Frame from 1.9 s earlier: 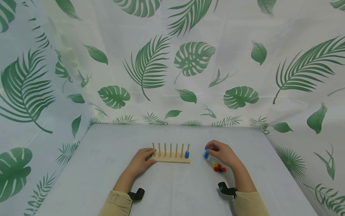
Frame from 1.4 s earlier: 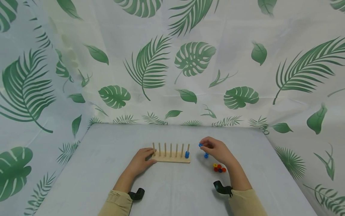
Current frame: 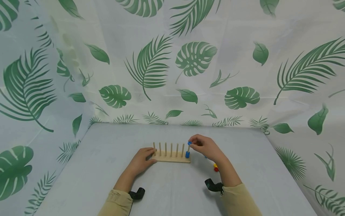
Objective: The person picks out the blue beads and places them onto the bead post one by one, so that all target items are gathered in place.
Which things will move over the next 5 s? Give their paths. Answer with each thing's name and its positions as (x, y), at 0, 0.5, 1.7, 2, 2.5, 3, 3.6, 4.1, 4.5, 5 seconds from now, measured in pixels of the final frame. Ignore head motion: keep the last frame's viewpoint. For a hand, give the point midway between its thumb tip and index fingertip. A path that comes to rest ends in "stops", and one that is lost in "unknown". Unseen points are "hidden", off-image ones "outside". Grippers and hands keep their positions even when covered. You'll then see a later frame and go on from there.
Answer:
blue bead: (190, 143) (189, 145) (188, 151) stops
right hand: (195, 144) (194, 146) (194, 151) (194, 151) (203, 147) (214, 144) (215, 148) stops

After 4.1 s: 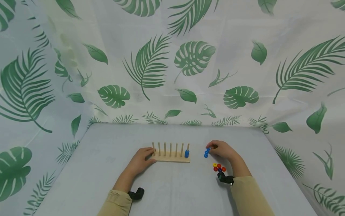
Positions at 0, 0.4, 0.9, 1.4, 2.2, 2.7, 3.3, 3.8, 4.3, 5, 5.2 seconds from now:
blue bead: (208, 150) (208, 150) (208, 150) (209, 150) (209, 150) (208, 146) (201, 141) (194, 141) (190, 142) (188, 144) (188, 146)
right hand: (214, 150) (214, 150) (214, 150) (214, 151) (214, 150) (213, 146) (205, 142) (198, 142) (194, 143) (193, 145) (193, 147)

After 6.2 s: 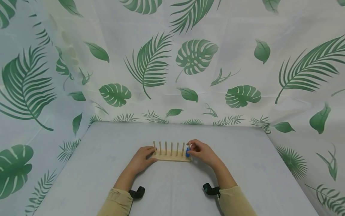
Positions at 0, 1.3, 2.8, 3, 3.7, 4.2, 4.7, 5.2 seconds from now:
blue bead: (207, 152) (207, 152) (207, 150) (207, 149) (204, 144) (195, 141) (191, 141) (190, 144)
right hand: (193, 148) (214, 150) (212, 150) (213, 149) (209, 145) (201, 142) (197, 142) (195, 145)

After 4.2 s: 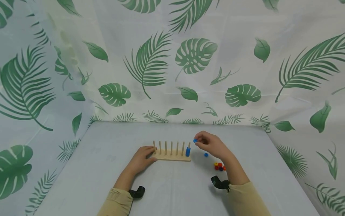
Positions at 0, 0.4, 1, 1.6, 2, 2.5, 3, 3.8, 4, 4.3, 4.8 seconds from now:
blue bead: (195, 140) (191, 141) (190, 143) (189, 147) stops
right hand: (201, 142) (196, 142) (194, 144) (194, 147) (194, 148) (201, 146) (210, 151) (211, 154) stops

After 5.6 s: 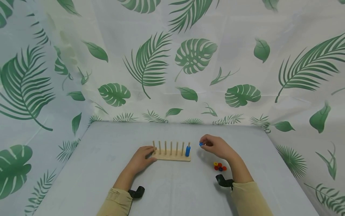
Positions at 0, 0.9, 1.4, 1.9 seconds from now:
blue bead: (201, 144) (191, 141) (189, 143) (189, 145)
right hand: (206, 145) (196, 142) (194, 145) (194, 146)

